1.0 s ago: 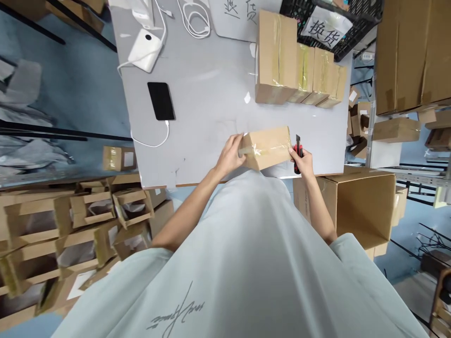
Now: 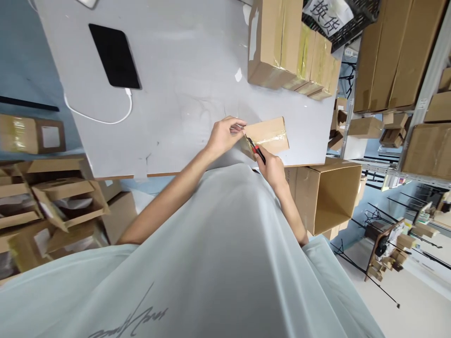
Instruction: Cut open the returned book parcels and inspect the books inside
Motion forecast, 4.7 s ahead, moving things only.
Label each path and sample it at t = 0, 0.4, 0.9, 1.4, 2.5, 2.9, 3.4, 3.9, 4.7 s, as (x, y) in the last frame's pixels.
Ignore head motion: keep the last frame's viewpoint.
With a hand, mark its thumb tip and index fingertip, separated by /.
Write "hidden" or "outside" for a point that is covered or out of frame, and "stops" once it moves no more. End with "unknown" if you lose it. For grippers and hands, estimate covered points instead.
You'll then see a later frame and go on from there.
red and black utility knife: (257, 152) (255, 152) (253, 150) (256, 162) (286, 145) (286, 146) (291, 148) (290, 160) (288, 150)
left hand: (244, 132)/(247, 127) (246, 133)/(250, 128) (246, 133)/(248, 126) (245, 136)/(247, 127) (275, 144)/(278, 139) (275, 143)/(278, 138) (278, 159)/(284, 140) stops
right hand: (257, 155)/(255, 146) (256, 155)/(256, 147) (256, 157)/(256, 153) (258, 165)/(257, 164) (287, 145)/(282, 143) (286, 145)/(284, 142) (291, 149)/(290, 149) (291, 162)/(290, 160) (289, 151)/(288, 147)

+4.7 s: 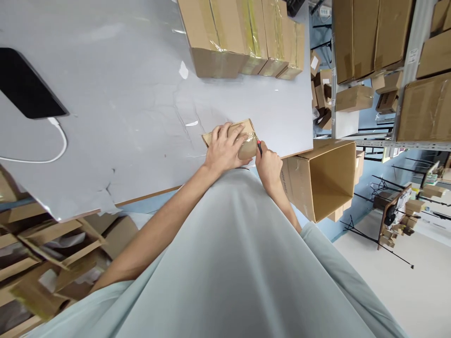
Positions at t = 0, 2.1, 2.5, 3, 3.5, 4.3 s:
small taped cardboard box: (232, 143) (203, 143) (206, 142) (207, 143) (207, 143) (213, 142)
red and black utility knife: (259, 147) hidden (200, 149) (196, 150) (203, 148) (254, 133)
left hand: (249, 159)/(251, 137) (195, 175)/(158, 130) (195, 169)/(178, 133) (197, 170)/(181, 134) (196, 169)/(180, 135) (199, 165)/(177, 134)

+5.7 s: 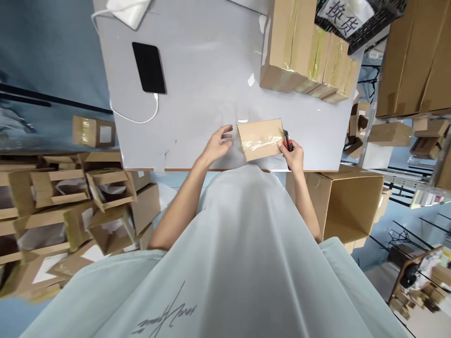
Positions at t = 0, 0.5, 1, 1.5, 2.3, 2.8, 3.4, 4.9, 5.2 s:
red and black utility knife: (288, 143) (281, 141) (274, 140) (208, 140) (192, 146) (207, 147) (302, 143) (302, 137) (312, 145)
left hand: (234, 145)/(233, 126) (240, 146)/(237, 129) (239, 133)/(238, 124) (241, 130)/(242, 125) (241, 133)/(242, 128) (242, 134)/(243, 131) (254, 135)/(256, 127) (278, 145)/(279, 140) (278, 143)/(279, 139)

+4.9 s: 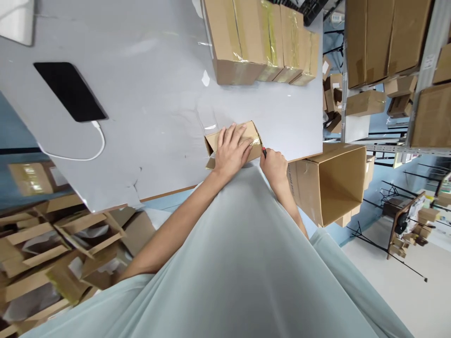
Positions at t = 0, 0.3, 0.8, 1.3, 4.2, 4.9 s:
red and black utility knife: (264, 151) (274, 157) (278, 143) stops
left hand: (253, 147)/(254, 141) (252, 145)/(254, 140) (220, 162)/(197, 149) (217, 161)/(203, 153) (217, 154)/(206, 144) (219, 149)/(213, 139)
right hand: (264, 154)/(265, 156) (271, 156)/(272, 156) (277, 148)/(279, 144) (268, 143)/(267, 137) (257, 152)/(257, 146) (265, 145)/(266, 142)

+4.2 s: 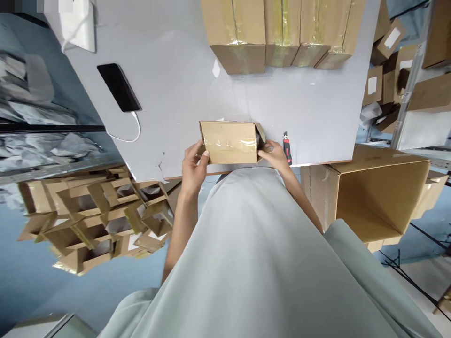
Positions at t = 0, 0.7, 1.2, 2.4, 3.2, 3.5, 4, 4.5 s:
left hand: (209, 151)/(204, 139) (212, 146)/(211, 134) (198, 148)/(198, 134) (213, 149)/(217, 135) (226, 171)/(225, 162) (231, 162)/(228, 148) (203, 161)/(196, 154) (215, 152)/(212, 147)
right hand: (258, 152)/(262, 145) (266, 147)/(269, 143) (245, 143)/(249, 130) (250, 131)/(245, 124) (244, 109)/(240, 100) (244, 107)/(241, 100) (249, 147)/(244, 131) (266, 149)/(266, 138)

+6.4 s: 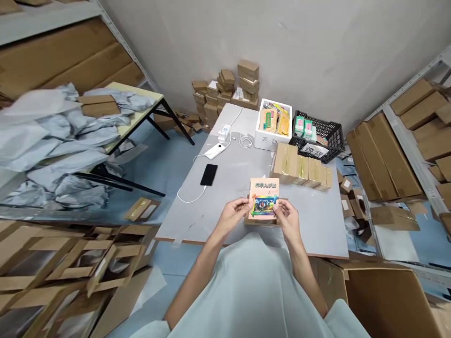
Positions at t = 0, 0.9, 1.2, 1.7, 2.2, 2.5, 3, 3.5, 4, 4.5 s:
pink picture book: (264, 199) (264, 194) (270, 198) (273, 198) (273, 192) (270, 193) (270, 200) (270, 191) (270, 200) (268, 197)
left hand: (256, 203)/(254, 204) (263, 206)/(265, 199) (256, 199)/(255, 201) (262, 203)/(259, 205) (263, 206)/(265, 207) (264, 208)/(264, 200) (261, 203)/(256, 208) (264, 207)/(264, 210) (255, 200)/(254, 197) (259, 200)/(257, 204)
right hand: (273, 204)/(273, 203) (273, 201)/(271, 199) (280, 202)/(279, 199) (282, 201)/(281, 197) (265, 206)/(264, 201) (275, 201)/(271, 205) (279, 204)/(273, 207) (265, 208)/(266, 202) (275, 205)/(273, 206) (281, 202)/(281, 198)

